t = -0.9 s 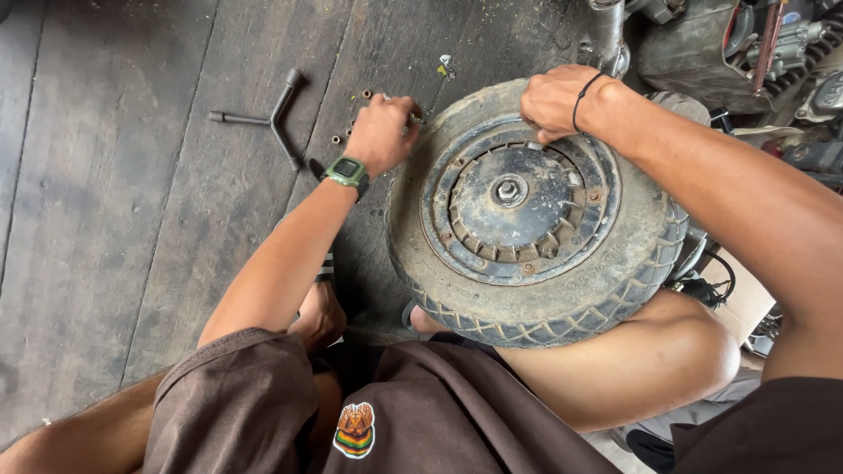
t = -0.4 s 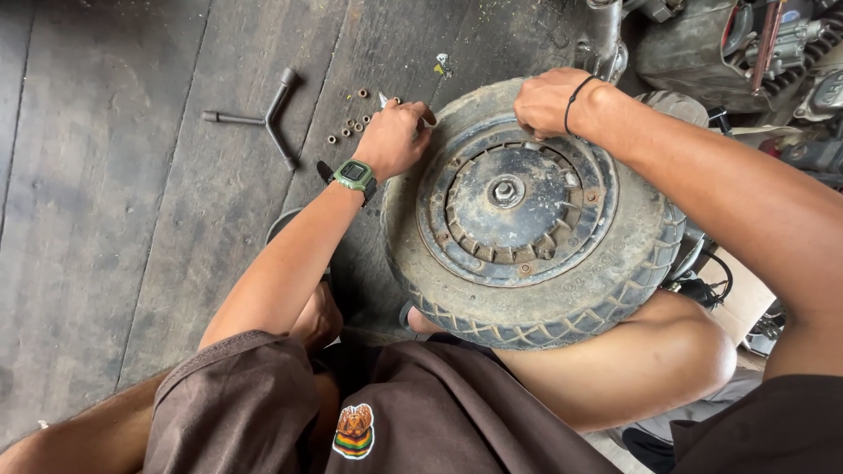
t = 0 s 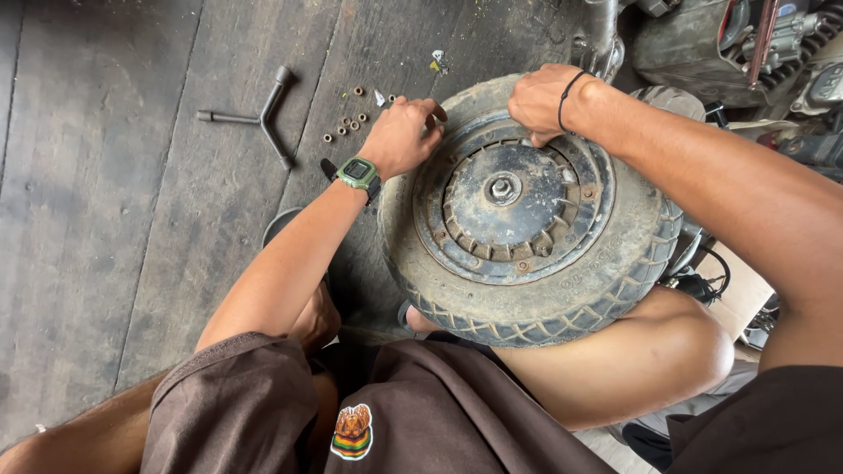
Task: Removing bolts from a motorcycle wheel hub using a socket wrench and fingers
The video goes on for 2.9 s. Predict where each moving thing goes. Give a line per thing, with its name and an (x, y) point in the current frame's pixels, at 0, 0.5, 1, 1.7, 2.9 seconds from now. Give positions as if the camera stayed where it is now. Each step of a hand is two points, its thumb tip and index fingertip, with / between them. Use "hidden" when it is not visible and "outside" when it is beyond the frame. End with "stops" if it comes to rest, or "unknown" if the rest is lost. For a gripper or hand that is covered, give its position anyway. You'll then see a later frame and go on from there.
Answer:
small metal nut: (504, 123) (488, 108) hidden hidden (368, 126)
left hand: (440, 130)/(435, 118) (494, 108)/(488, 116) (445, 124)/(446, 127) (361, 130)/(358, 131) (391, 149)/(388, 154)
right hand: (534, 149)/(546, 119) (499, 127)/(503, 106) (494, 147)/(501, 115) (551, 247)/(548, 247) (407, 121)/(410, 121)

